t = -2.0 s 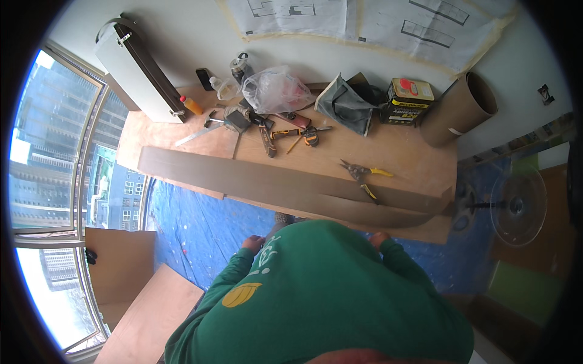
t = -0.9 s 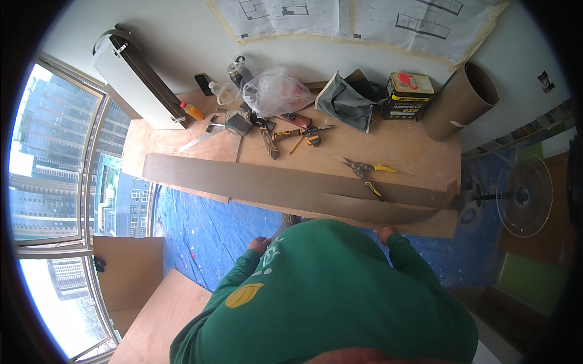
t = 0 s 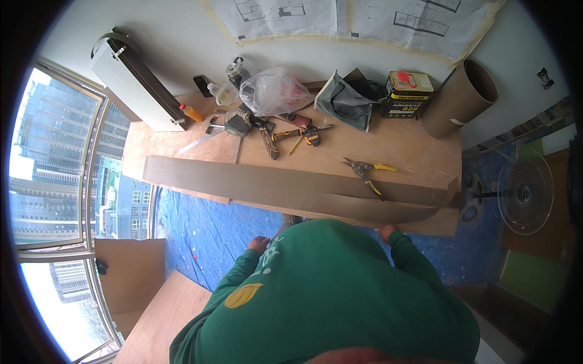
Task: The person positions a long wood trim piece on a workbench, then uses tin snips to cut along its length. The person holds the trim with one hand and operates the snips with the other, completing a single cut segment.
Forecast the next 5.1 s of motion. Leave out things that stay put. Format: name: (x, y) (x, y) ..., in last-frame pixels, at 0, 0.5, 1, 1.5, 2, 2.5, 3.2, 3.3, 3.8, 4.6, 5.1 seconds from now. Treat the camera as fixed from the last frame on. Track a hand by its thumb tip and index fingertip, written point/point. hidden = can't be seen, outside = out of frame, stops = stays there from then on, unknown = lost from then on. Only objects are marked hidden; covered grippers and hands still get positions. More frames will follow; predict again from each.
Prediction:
right hand: (376, 230)/(381, 237) (376, 230)/(381, 237) (376, 229)/(381, 237) (375, 229)/(381, 236) (376, 229)/(381, 236) (376, 229)/(380, 236) (377, 230)/(381, 237) (380, 231)/(382, 235) (397, 228)/(398, 222) (404, 210)/(399, 215) (407, 207)/(405, 215)

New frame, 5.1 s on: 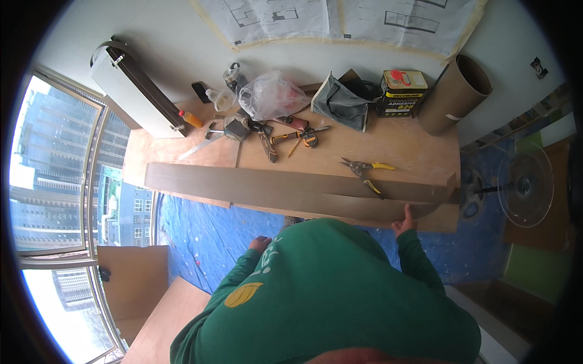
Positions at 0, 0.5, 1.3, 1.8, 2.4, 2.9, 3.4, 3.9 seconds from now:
left hand: (270, 239)/(269, 240) (269, 237)/(267, 238) (275, 233)/(273, 236) (277, 234)/(277, 235) (293, 206)/(291, 201) (311, 181)/(300, 158) (280, 221)/(275, 232) (293, 210)/(291, 212)
right hand: (407, 204)/(405, 213) (411, 199)/(420, 214) (410, 196)/(422, 209) (399, 184)/(413, 184) (367, 175)/(378, 160) (312, 175)/(311, 166) (374, 239)/(373, 238) (403, 211)/(397, 210)

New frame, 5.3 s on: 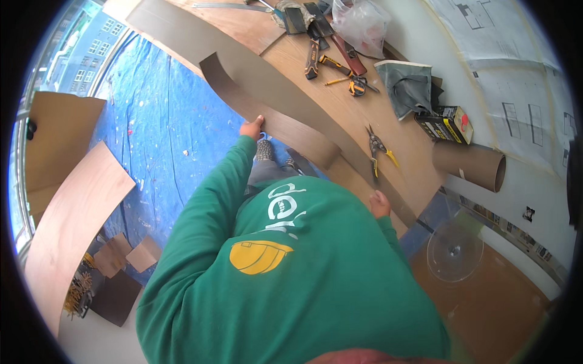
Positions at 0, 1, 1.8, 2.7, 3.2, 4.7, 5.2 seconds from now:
long wood-grain trim strip: (287, 106) (301, 130) (309, 134) (315, 138) stops
yellow-handled tin snips: (377, 149) (376, 148) (364, 164) (349, 161) (347, 158) stops
left hand: (261, 116)/(258, 118) (262, 95)/(229, 114) (266, 99)/(239, 101) stops
right hand: (369, 195)/(375, 190) (371, 175)/(392, 151) (371, 184)/(371, 180) (358, 177)/(360, 179) stops

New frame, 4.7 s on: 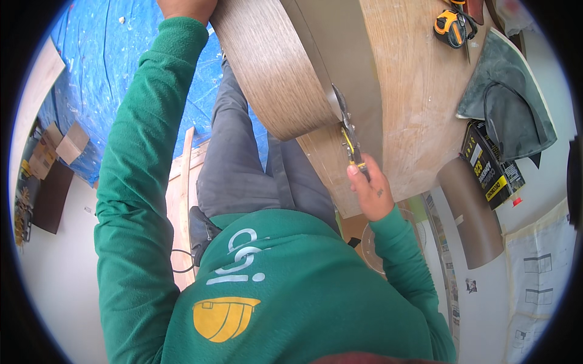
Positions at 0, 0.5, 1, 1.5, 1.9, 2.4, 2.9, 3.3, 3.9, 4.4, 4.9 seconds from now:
yellow-handled tin snips: (350, 133) (350, 133) (350, 133) (350, 131) (349, 128) (350, 128) (349, 123) (349, 123) (348, 119) (350, 118) (348, 114)
right hand: (350, 166)/(351, 162) (351, 165)/(353, 163) (351, 165)/(353, 162) (352, 161)/(353, 160) (352, 159)/(353, 156) (352, 158)/(354, 157) (350, 153)/(350, 149) (350, 153)/(352, 151) (348, 151)/(350, 149) (350, 149)/(352, 148) (350, 146)/(350, 144)

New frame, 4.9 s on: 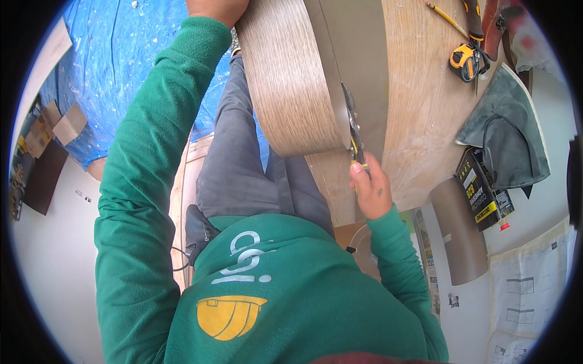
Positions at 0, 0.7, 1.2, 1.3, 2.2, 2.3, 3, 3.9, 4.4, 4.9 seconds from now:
yellow-handled tin snips: (354, 132) (354, 130) (355, 129) (355, 127) (355, 123) (355, 123) (355, 119) (355, 116) (355, 111) (354, 107)
right hand: (353, 163)/(353, 160) (356, 159)/(352, 157) (358, 158)/(353, 157) (359, 156)/(352, 155) (357, 152)/(353, 152) (356, 152)/(352, 152) (357, 149)/(352, 149) (357, 147)/(351, 148) (357, 142)/(350, 144) (359, 138)/(349, 140)

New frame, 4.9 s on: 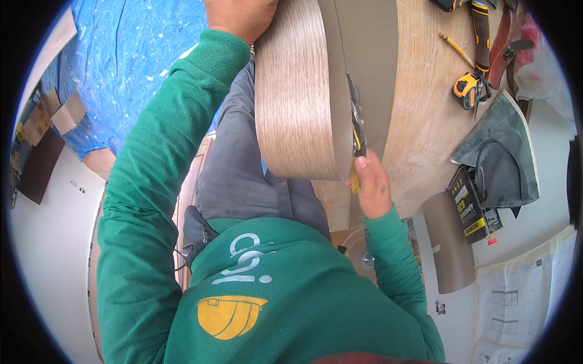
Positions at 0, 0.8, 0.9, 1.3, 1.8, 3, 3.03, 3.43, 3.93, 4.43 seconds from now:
yellow-handled tin snips: (358, 126) (357, 124) (357, 124) (358, 122) (357, 121) (357, 118) (357, 117) (359, 111) (360, 106) (359, 102)
right hand: (360, 156)/(350, 155) (359, 153)/(347, 153) (358, 153)/(347, 154) (359, 152)/(349, 154) (358, 151)/(350, 151) (360, 148)/(349, 150) (360, 147)/(349, 148) (360, 141)/(348, 145) (360, 137)/(350, 142) (361, 134)/(350, 135)

